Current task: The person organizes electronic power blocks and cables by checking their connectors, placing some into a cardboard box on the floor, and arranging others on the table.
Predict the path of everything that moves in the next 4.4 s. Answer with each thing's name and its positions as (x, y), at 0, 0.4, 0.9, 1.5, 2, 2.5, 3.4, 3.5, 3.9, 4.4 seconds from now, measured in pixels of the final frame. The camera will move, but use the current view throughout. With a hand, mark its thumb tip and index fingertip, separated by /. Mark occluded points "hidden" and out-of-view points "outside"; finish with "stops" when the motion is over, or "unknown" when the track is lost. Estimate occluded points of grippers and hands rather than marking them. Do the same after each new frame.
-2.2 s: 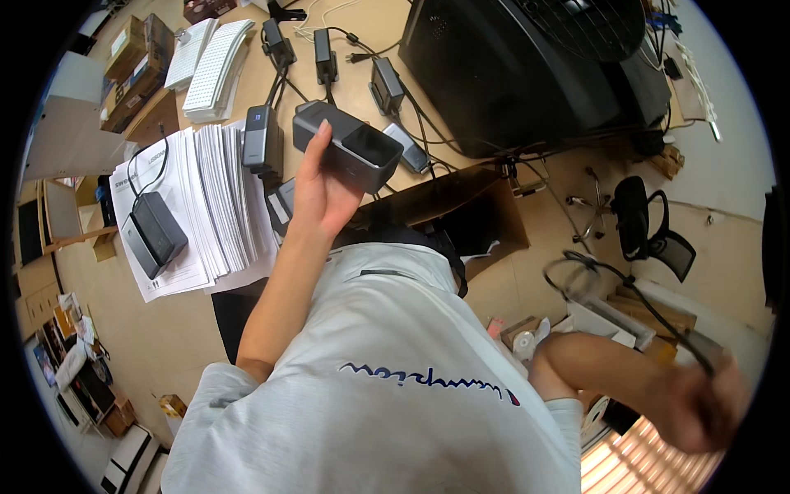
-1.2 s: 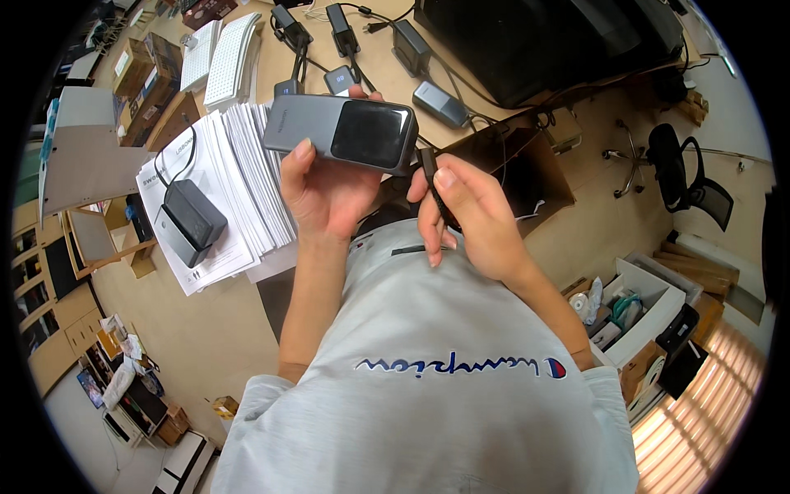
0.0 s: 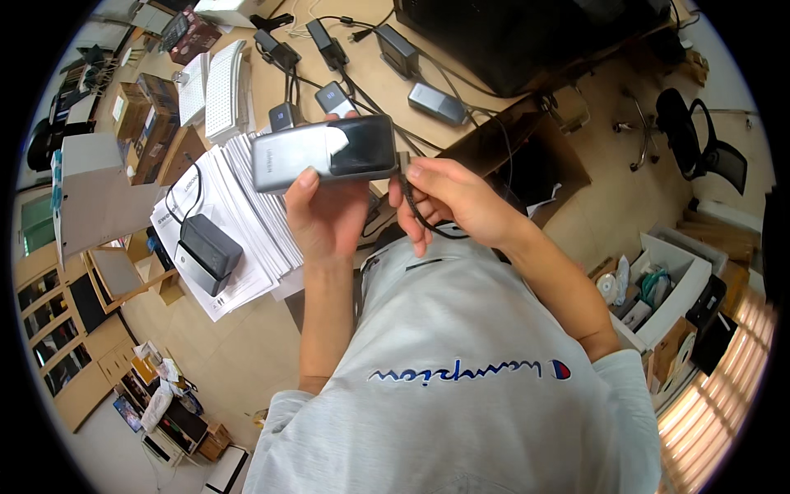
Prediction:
gray power bank with glossy display: (325, 153) (346, 159) (446, 101) (488, 38) (469, 114) (435, 101) stops
black braided cable: (422, 220) (438, 244) (490, 202) (509, 151) hidden hidden hidden hidden hidden hidden
left hand: (309, 174)/(321, 117) (334, 172)/(357, 133) (439, 138)/(441, 120) (499, 200)/(496, 184) (438, 202)/(433, 198) (370, 172)/(368, 166) (213, 244)/(192, 262) (203, 248)/(188, 273) (201, 256)/(194, 271) (191, 266)/(194, 270)
right hand: (411, 163)/(405, 200) (422, 162)/(424, 191) (461, 131)/(467, 89) (498, 60)/(510, 25) (467, 132)/(487, 106) (442, 117)/(454, 93) (327, 203)/(319, 201) (314, 210)/(305, 208) (236, 267)/(203, 217) (235, 272)/(192, 242)

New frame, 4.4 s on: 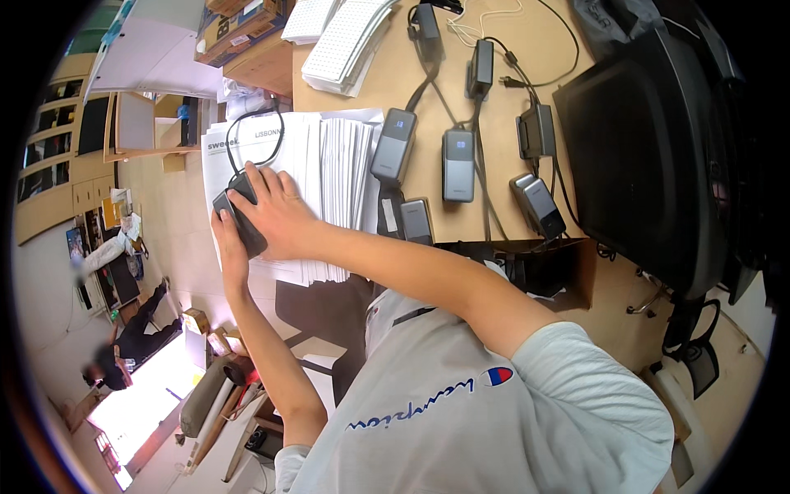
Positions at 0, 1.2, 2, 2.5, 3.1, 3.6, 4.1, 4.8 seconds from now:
dark gray power bank: (248, 204) (497, 248) (484, 199) (467, 198) (472, 195) (458, 179) (466, 173) (466, 173)
gray power bank with blue digits: (458, 164) (458, 164) (439, 170) (428, 167) (434, 163) (439, 161) stops
short black USB cable: (279, 138) (500, 179) (474, 139) (468, 139) (470, 141) (456, 128) (477, 126) (512, 104)
left hand: (223, 212)/(220, 205) (502, 231)/(499, 210) (422, 140)/(445, 153) (411, 136)/(436, 153) (415, 155)/(411, 160) (426, 193)/(410, 171) (442, 198)/(437, 168) (442, 196)/(440, 164)
right hand: (267, 245)/(237, 194) (517, 257)/(486, 215) (474, 166)/(463, 180) (456, 167)/(448, 176) (462, 168)/(463, 173) (452, 146)/(459, 147) (485, 119)/(481, 124) (506, 105)/(489, 112)

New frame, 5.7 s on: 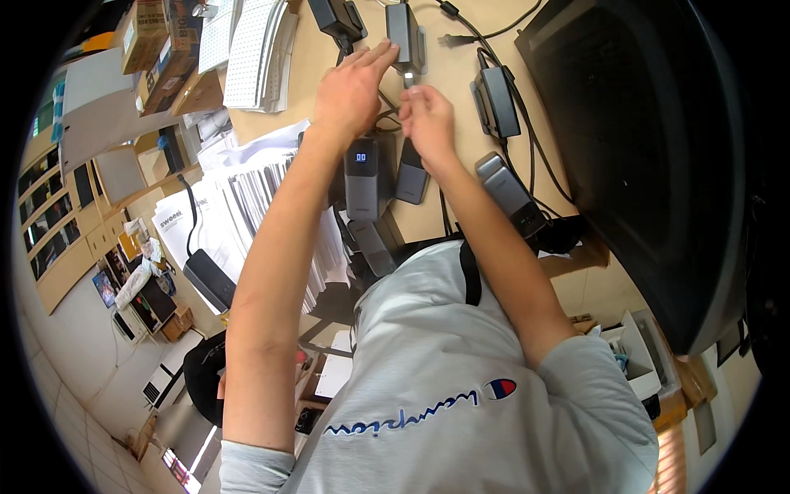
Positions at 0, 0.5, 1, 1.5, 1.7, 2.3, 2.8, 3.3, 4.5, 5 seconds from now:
dark gray power bank: (412, 172) (412, 172) (412, 172) (412, 172) (412, 172) (407, 193) (406, 195) (400, 176) hidden hidden
dark gray power bank: (210, 279) (210, 279) (210, 279) (210, 279) (210, 279) (210, 279) (210, 279) (210, 279) (335, 238) (367, 195)
short black USB cable: (406, 89) (399, 83) (396, 112) (393, 110) (398, 114) (410, 124) (410, 124) hidden hidden hidden
short black USB cable: (194, 215) (194, 215) (194, 215) (194, 215) (194, 215) (194, 215) (194, 215) (194, 215) (346, 173) hidden
left hand: (364, 81)/(393, 46) (362, 88)/(394, 49) (365, 90)/(395, 47) (372, 98)/(392, 50) (374, 100)/(393, 48) (377, 89)/(391, 44) (379, 96)/(394, 45) (392, 110)/(384, 60) (372, 255)/(330, 213) (412, 223)/(373, 200)
right hand: (418, 83)/(404, 94) (407, 80)/(395, 89) (409, 79)/(399, 90) (405, 76)/(395, 89) (410, 75)/(401, 88) (410, 165)/(415, 151) (404, 220)/(415, 156) (418, 193)/(423, 137) (324, 220)/(322, 176) (446, 102)/(432, 98)

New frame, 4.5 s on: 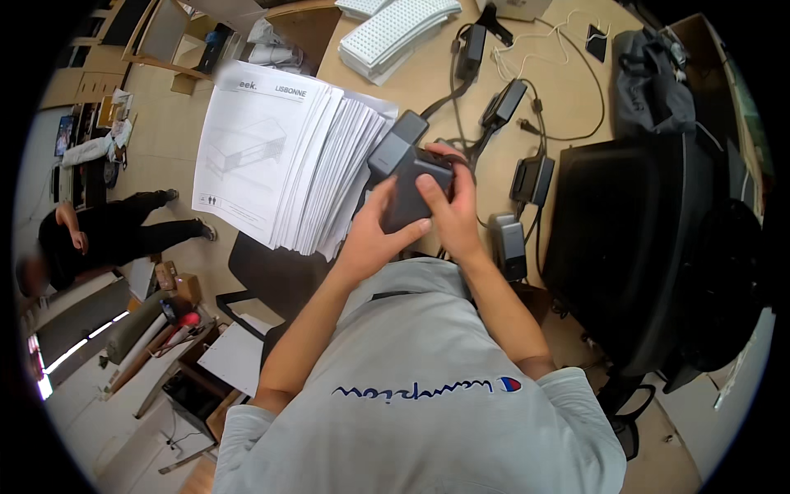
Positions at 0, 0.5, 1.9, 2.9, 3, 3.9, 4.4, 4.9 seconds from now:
dark gray power bank: (415, 193) (438, 183) (459, 187) stops
short black USB cable: (457, 156) hidden (514, 148) (527, 158) (527, 151) (471, 141) (466, 141) hidden
left hand: (423, 226)/(400, 178) (447, 226)/(426, 193) (307, 202)/(314, 194) (431, 202)/(410, 189) (432, 201)/(410, 188) (471, 115)/(501, 105) (456, 120)/(500, 108) (497, 146)/(495, 146)
right hand: (421, 174)/(429, 146) (512, 162)/(502, 154) (494, 151)/(487, 153) (511, 150)/(495, 149) (512, 147)/(495, 147) (486, 130)/(473, 132) (484, 128)/(470, 130) (478, 182)/(499, 168)

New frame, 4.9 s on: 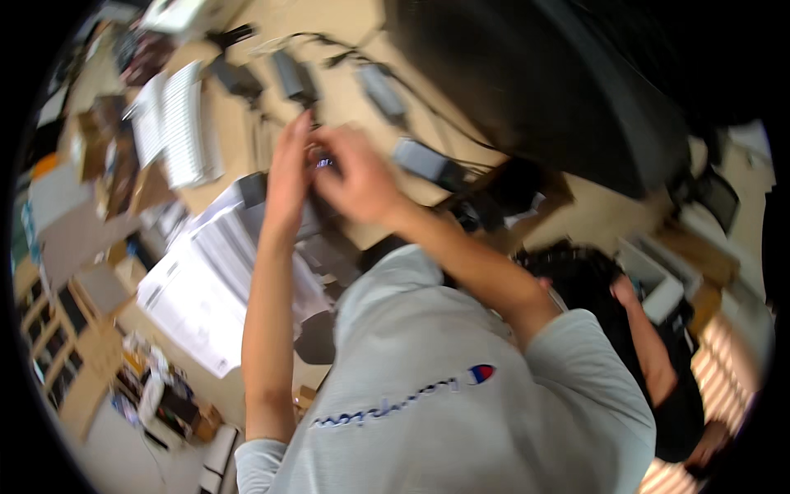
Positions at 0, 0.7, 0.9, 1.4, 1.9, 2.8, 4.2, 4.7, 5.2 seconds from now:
left hand: (300, 127)/(311, 118) (420, 237)/(423, 231) (395, 261)/(394, 255) (428, 285)/(409, 271) (464, 299)/(450, 285) (447, 275)/(441, 263) (448, 263)/(442, 247) (444, 261)/(440, 247) (441, 258)/(439, 245)
right hand: (319, 170)/(319, 140) (487, 278)/(485, 280) (468, 311)/(475, 307) (544, 238)/(544, 230) (507, 296)/(506, 295) (471, 235)/(472, 231) (480, 245)/(487, 240) (476, 221)/(477, 209) (461, 211)/(462, 203)

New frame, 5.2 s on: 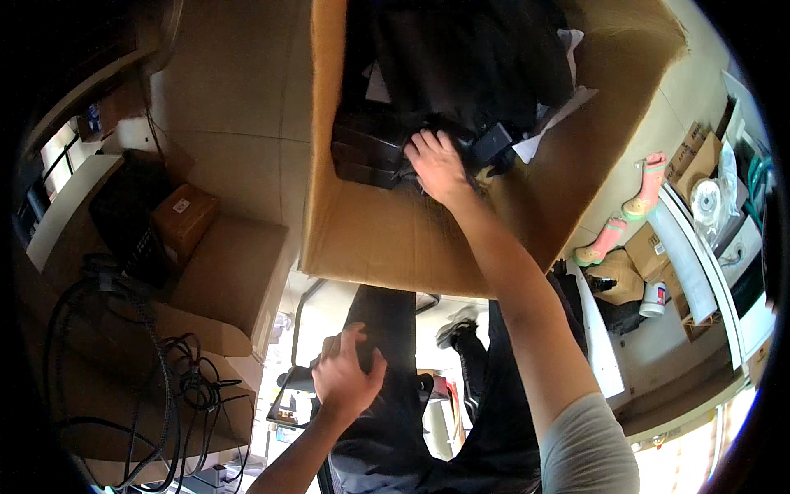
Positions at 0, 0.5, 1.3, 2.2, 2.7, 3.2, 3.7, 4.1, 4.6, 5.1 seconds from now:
dark power bank with short cable: (430, 181) (430, 181) (422, 162) (423, 165) (424, 165) (414, 267) outside outside outside outside
left hand: (372, 354)/(359, 328) (377, 354)/(366, 333) (383, 351)/(373, 334) (395, 356)/(387, 342) (401, 353)/(394, 343) (410, 339)/(399, 331) (446, 443)/(425, 418) (392, 466)/(358, 431) outside/(208, 487) (201, 471)/(188, 465)
right hand: (420, 163)/(412, 147) (448, 197)/(446, 177) (395, 186)/(405, 168) (396, 188)/(410, 177) (401, 194)/(412, 188) (406, 287)/(425, 274) outside/(507, 471) outside outside unknown

